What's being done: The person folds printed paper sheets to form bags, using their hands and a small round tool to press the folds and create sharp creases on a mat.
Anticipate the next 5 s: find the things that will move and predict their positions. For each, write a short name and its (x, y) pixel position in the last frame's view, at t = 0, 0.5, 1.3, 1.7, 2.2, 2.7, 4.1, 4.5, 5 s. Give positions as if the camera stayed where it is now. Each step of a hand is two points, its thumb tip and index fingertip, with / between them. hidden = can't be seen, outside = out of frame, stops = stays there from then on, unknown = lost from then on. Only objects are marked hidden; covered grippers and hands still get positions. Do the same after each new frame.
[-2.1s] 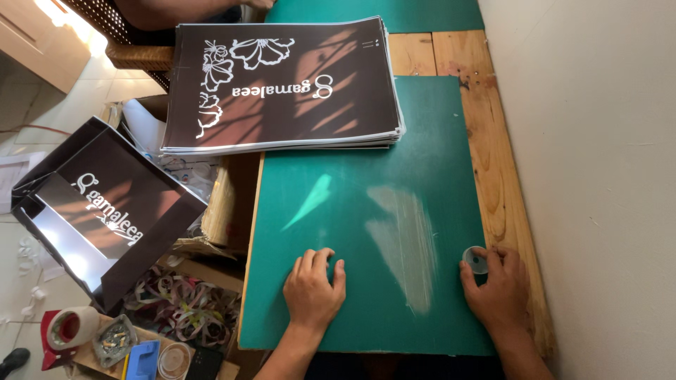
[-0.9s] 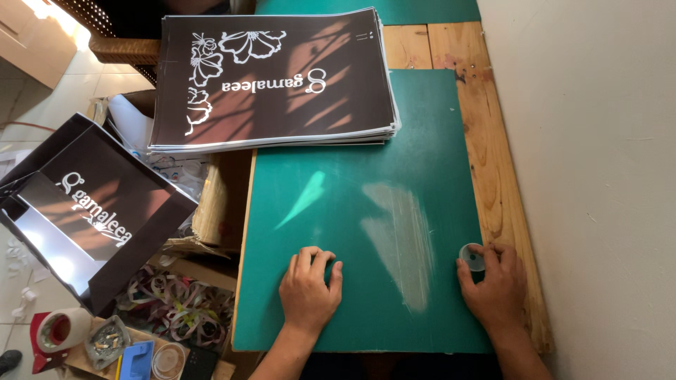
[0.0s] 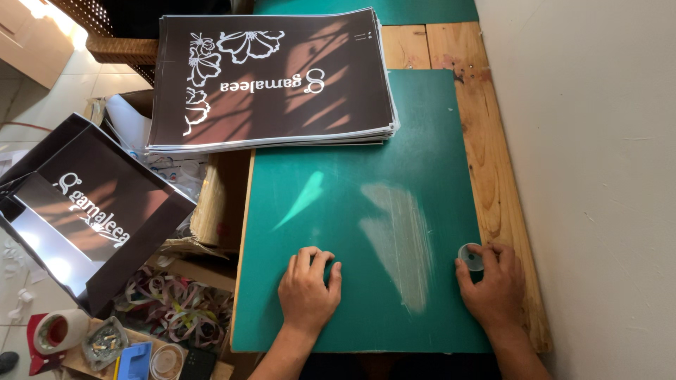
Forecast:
left hand: (337, 264)/(330, 260) (337, 264)/(330, 260) (336, 265)/(330, 260) (337, 264)/(329, 262) (328, 270)/(332, 291) (337, 264)/(330, 266) (338, 266)/(338, 268) stops

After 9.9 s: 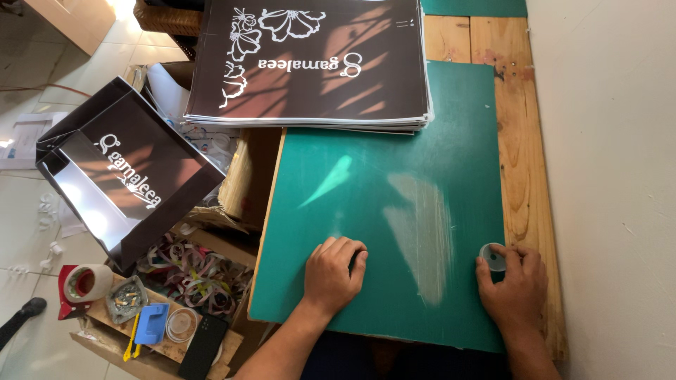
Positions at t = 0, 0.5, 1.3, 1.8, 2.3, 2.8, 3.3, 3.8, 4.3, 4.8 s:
small round translucent plastic creasing tool: (493, 256) (493, 256) (492, 255) (490, 254) (502, 253) (512, 259) (508, 256) stops
dark brown printed paper bag with white interior: hidden hidden hidden (323, 77) (305, 90) (368, 312) (345, 335) (353, 340) (358, 316) (373, 316)
left hand: (364, 251)/(363, 253) (364, 251)/(363, 252) (366, 253)/(363, 251) (363, 242)/(356, 215) (316, 137)/(317, 127) (325, 287)/(324, 288) (415, 335)/(397, 298) (378, 316)/(377, 264) (379, 235)/(372, 195) (368, 232)/(376, 198)
right hand: (480, 262)/(495, 249) (479, 261)/(495, 249) (478, 261)/(494, 247) (478, 259)/(493, 247) (492, 259)/(511, 244) (496, 278)/(503, 260) (413, 348)/(421, 262) (425, 346)/(421, 264) (383, 363)/(375, 338) (388, 233)/(393, 221)

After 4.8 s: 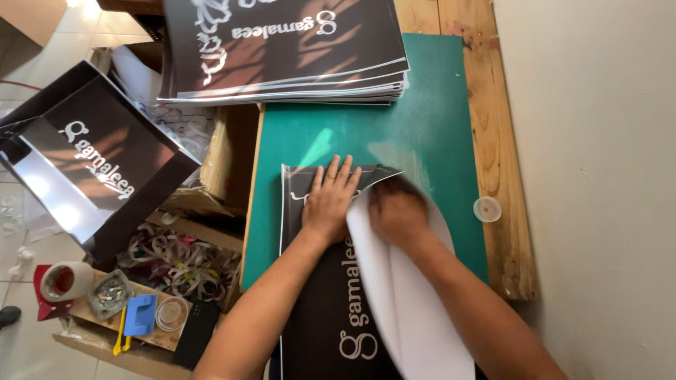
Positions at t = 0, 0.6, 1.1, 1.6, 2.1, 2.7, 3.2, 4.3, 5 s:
dark brown printed paper bag with white interior: (364, 274) (370, 276) (372, 265) (377, 263) (375, 266) (368, 276) stops
left hand: (353, 199)/(358, 165) (383, 205)/(384, 170) (381, 208)/(381, 171) (378, 206)/(380, 172) (379, 209)/(379, 172) (383, 215)/(376, 174) (387, 214)/(383, 166) (388, 218)/(375, 165) (378, 208)/(379, 166)
right hand: (373, 198)/(377, 187) (374, 244)/(380, 222) (408, 213)/(389, 190) (409, 211)/(392, 193) (408, 216)/(392, 192) (472, 230)/(474, 204) (425, 184)/(418, 159) (381, 188)/(378, 156) (389, 207)/(380, 170)

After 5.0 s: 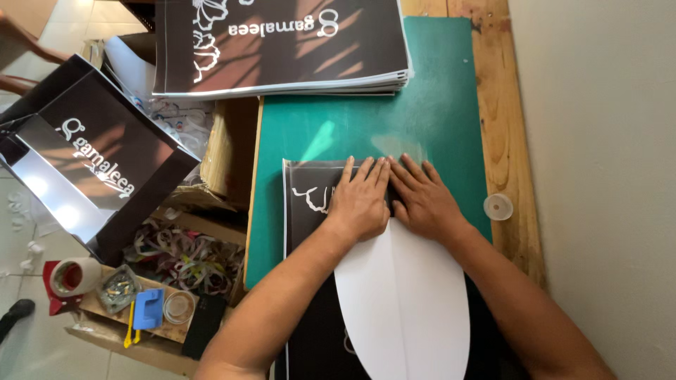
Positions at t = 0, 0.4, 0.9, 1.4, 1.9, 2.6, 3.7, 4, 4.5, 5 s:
dark brown printed paper bag with white interior: (378, 277) (374, 274) (375, 278) (374, 275) (374, 278) (378, 273) (381, 265) (404, 275) (397, 281) (395, 267)
left hand: (383, 203)/(384, 159) (347, 243)/(336, 203) (399, 203)/(387, 163) (365, 232)/(349, 193) (375, 215)/(369, 181) (346, 262)/(339, 222) (359, 360)/(359, 337) (382, 372)/(372, 345) (336, 371)/(357, 329) (371, 219)/(375, 168)
right hand: (394, 202)/(386, 164) (394, 202)/(386, 166) (393, 202)/(385, 165) (395, 204)/(386, 168) (394, 206)/(385, 169) (442, 246)/(442, 209) (293, 220)/(298, 198) (370, 167)/(363, 165) (362, 213)/(368, 204) (390, 245)/(382, 227)

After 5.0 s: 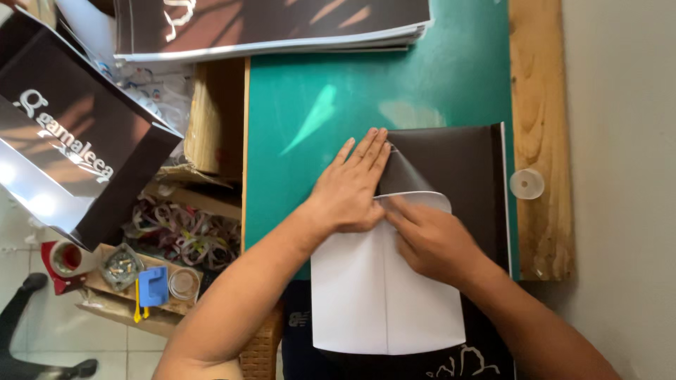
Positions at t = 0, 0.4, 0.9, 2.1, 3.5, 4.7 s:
small round translucent plastic creasing tool: (526, 184) (526, 184) (526, 184) (526, 184) (497, 261) (505, 179)
dark brown printed paper bag with white interior: (407, 259) (408, 259) (410, 257) (406, 263) (397, 233) (385, 226)
left hand: (378, 202)/(382, 143) (373, 199)/(380, 145) (376, 191)/(377, 144) (371, 173)/(374, 131) (373, 233)/(312, 186) (371, 230)/(304, 185)
right hand: (401, 235)/(391, 214) (422, 189)/(394, 168) (422, 185)/(399, 166) (395, 192)/(384, 144) (498, 274)/(497, 259) (500, 198)/(492, 178)

